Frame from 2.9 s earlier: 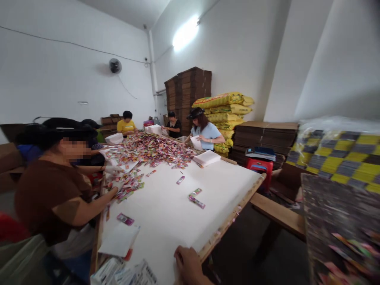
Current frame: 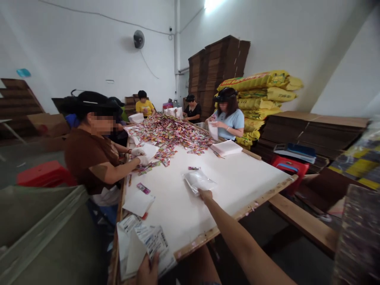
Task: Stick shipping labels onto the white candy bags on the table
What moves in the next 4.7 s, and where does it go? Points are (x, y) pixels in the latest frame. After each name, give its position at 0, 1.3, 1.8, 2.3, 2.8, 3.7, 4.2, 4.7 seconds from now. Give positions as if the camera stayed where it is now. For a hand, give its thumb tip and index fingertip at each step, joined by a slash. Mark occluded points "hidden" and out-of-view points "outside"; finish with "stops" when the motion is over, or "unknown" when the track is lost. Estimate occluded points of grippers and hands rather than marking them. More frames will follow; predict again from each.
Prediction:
white candy bag: (199, 181) (180, 220) stops
white candy bag: hidden hidden hidden hidden hidden (208, 171) (205, 164) (209, 212)
strip of shipping labels: (154, 247) (149, 262) outside (149, 280) (147, 265) (142, 248) (142, 248) (150, 257)
shipping label: hidden hidden (179, 213) (180, 221) stops
left hand: (157, 254)/(156, 250) (138, 253)/(140, 244) (137, 261)/(141, 255) unknown
right hand: (199, 186)/(201, 189) (160, 246)/(159, 251) (179, 207)/(176, 201) (174, 236)/(173, 210) (171, 241)/(171, 216) (214, 178)/(215, 180) (216, 157)/(216, 161) (189, 194)/(190, 199)

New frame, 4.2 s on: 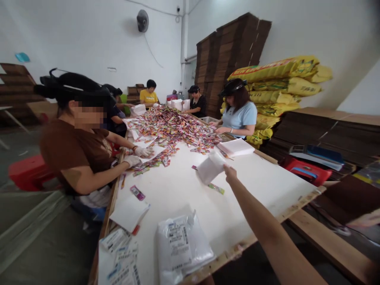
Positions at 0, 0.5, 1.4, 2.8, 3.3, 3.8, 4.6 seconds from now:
white candy bag: (211, 167) (215, 238) outside stops
white candy bag: hidden hidden hidden hidden (218, 206) outside outside
strip of shipping labels: (126, 268) outside outside (122, 273) outside outside outside
shipping label: hidden hidden (210, 232) (215, 248) stops
right hand: (225, 160)/(225, 164) (189, 208)/(191, 213) (208, 225)/(210, 227) unknown

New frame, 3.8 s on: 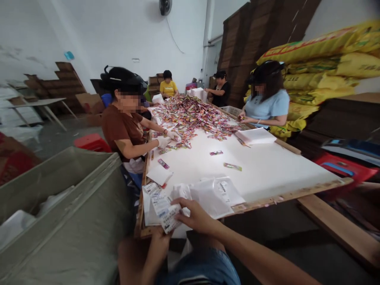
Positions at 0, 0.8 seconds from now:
strip of shipping labels: (166, 211) (160, 237)
left hand: (175, 228)/(173, 223) (152, 223)/(154, 217)
right hand: (179, 211)/(175, 201) (191, 204)/(186, 191)

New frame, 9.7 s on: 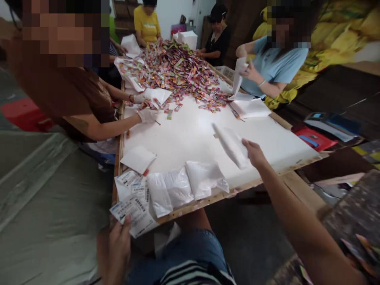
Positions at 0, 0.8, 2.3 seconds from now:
white candy bag: (232, 146) (237, 180) (237, 180)
strip of shipping labels: (134, 215) (128, 239) (137, 227)
left hand: (130, 214)/(131, 210) (113, 218)/(121, 206) (120, 223)/(120, 211)
right hand: (237, 141)/(235, 148) (149, 253)/(146, 257) unknown

